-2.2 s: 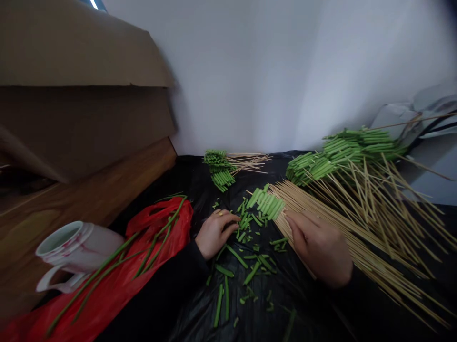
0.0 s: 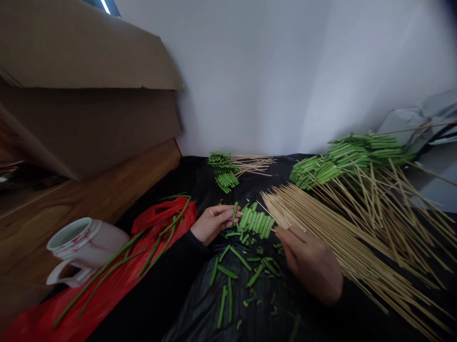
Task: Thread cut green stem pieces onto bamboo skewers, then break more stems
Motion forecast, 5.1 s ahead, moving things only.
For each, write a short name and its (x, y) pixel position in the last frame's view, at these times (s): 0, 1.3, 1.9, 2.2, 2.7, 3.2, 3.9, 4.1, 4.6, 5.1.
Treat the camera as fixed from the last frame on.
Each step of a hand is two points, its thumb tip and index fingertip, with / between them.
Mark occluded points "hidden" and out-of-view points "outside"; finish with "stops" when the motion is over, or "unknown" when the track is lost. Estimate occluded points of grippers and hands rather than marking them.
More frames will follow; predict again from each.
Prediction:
bamboo skewer with green stem pieces: (257, 222) (256, 228) (267, 213) (266, 214) (265, 214) (256, 222) (256, 224) (256, 225) stops
short green stem piece: (235, 211) (241, 221) (252, 203) (251, 203) (250, 203) (242, 215) (241, 218) (242, 219) stops
short green stem piece: hidden hidden hidden (235, 220) (232, 210) (234, 209) (236, 212) (236, 213) (237, 213) (237, 219)
left hand: (237, 212)/(240, 209) (241, 220)/(240, 221) (232, 211)/(232, 208) (230, 221)/(239, 215) (233, 214)/(233, 213) (236, 211)/(237, 208) (238, 214)/(238, 212) (238, 215)/(238, 213) (238, 216)/(237, 212) (240, 222)/(237, 220)
right hand: (284, 240)/(273, 234) (282, 244)/(272, 241) (292, 230)/(284, 224) (290, 231)/(283, 226) (289, 232)/(282, 227) (284, 239)/(274, 234) (284, 242)/(274, 237) (283, 242)/(274, 240) (282, 242)/(273, 240) (281, 245)/(274, 247)

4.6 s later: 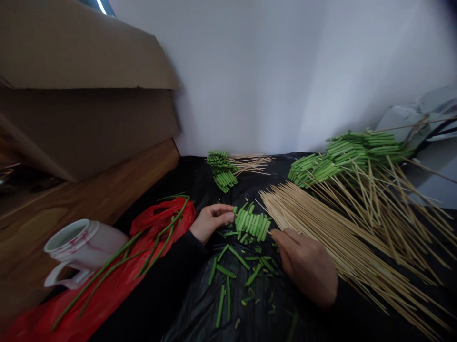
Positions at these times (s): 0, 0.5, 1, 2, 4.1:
bamboo skewer with green stem pieces: (253, 224) (252, 227) (252, 225) (217, 143) hidden
bunch of long green stems: (141, 249) (141, 249) (141, 249) (141, 249) (171, 217)
left hand: (236, 216)/(236, 212) (238, 221)/(236, 219) (237, 222)/(237, 219) (212, 141)/(206, 142) (182, 222)/(183, 206)
right hand: (280, 241)/(271, 239) (279, 244)/(272, 246) (282, 237)/(272, 229) (286, 236)/(269, 221) (284, 225)/(275, 228)

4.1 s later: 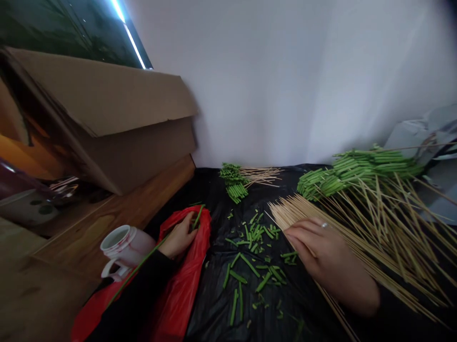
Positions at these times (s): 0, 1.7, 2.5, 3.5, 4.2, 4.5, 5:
red plastic bag: (179, 280) (175, 286) (167, 285) (174, 297) (168, 311) (179, 286) (190, 260)
bunch of long green stems: (191, 224) (177, 231) (159, 229) (169, 242) (139, 209) (170, 222) (197, 189)
left hand: (200, 229)/(201, 214) (188, 236)/(193, 235) (164, 240)/(172, 237) (183, 254)/(185, 243) (188, 196)/(185, 200) (215, 228)/(215, 209) (141, 304)/(159, 259)
right hand: (289, 237)/(282, 239) (226, 239)/(222, 234) (220, 224)/(219, 231) (215, 267)/(209, 266) (177, 253)/(174, 228) unknown

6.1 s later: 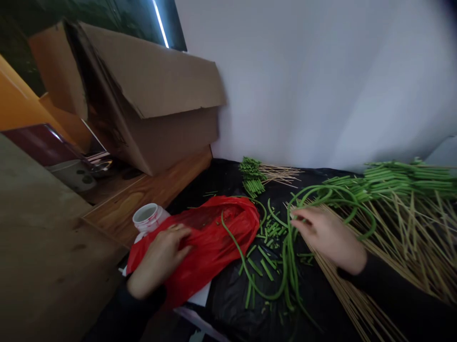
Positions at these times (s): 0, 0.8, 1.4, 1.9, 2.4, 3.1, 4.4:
red plastic bag: (201, 247) (192, 219) (231, 249) (228, 244) (212, 263) (232, 256) (214, 227)
bunch of long green stems: (300, 217) (310, 215) stops
left hand: (189, 243)/(193, 244) (123, 227)/(132, 217) (193, 274)/(205, 238) (160, 257)/(174, 250) unknown
right hand: (293, 222)/(291, 219) (270, 219)/(269, 203) (287, 239)/(272, 227) (281, 228)/(271, 214) (265, 233)/(259, 231) (264, 217)/(259, 209) (244, 217)/(244, 218)

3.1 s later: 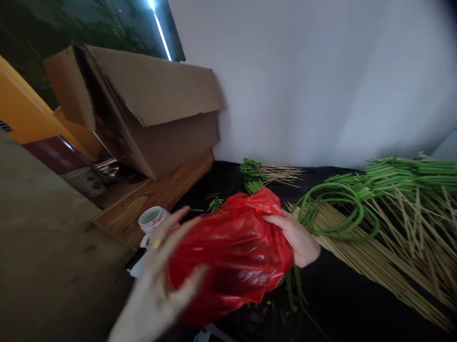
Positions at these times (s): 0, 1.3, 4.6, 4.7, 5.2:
red plastic bag: (232, 255) (215, 228) hidden hidden hidden
bunch of long green stems: (307, 211) (307, 211) (291, 181) (287, 180) (271, 209)
left hand: (202, 259)/(199, 221) (221, 222)/(229, 220) (285, 185)/(291, 168) (281, 184)/(285, 168) (263, 199)/(263, 197)
right hand: (262, 216)/(258, 209) (244, 217)/(244, 218) outside outside/(437, 297) (424, 290)/(389, 274)

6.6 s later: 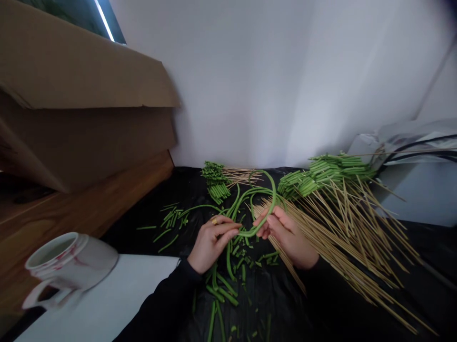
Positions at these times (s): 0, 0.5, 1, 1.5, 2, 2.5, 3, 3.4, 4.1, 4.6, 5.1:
long curled green stem: (268, 213) (263, 213) (275, 211) (271, 213) (264, 216) (272, 224) (269, 222) (271, 217) (272, 223) (268, 223) (275, 217)
handful of snapped green stem pieces: hidden hidden hidden (223, 229) (235, 248) (222, 225) (228, 234) (232, 242) (220, 237) (233, 258) (231, 240)
left hand: (237, 230)/(243, 227) (246, 245)/(250, 244) (241, 233)/(238, 234) (227, 218)/(230, 222) (254, 257)/(250, 259) (233, 222)/(234, 227) (245, 236)/(248, 246) (251, 248)/(247, 249) (228, 222)/(222, 232) (247, 239)/(253, 259) (250, 246)/(249, 251)
right hand: (267, 215)/(262, 219) (257, 224)/(256, 224) (263, 218)/(263, 220) (258, 227)/(259, 230) (256, 227)/(259, 234) (256, 227)/(258, 232) (251, 233)/(254, 240) (264, 221)/(264, 227) (263, 223)/(265, 232) (252, 239)/(256, 246) (262, 227)/(264, 231)

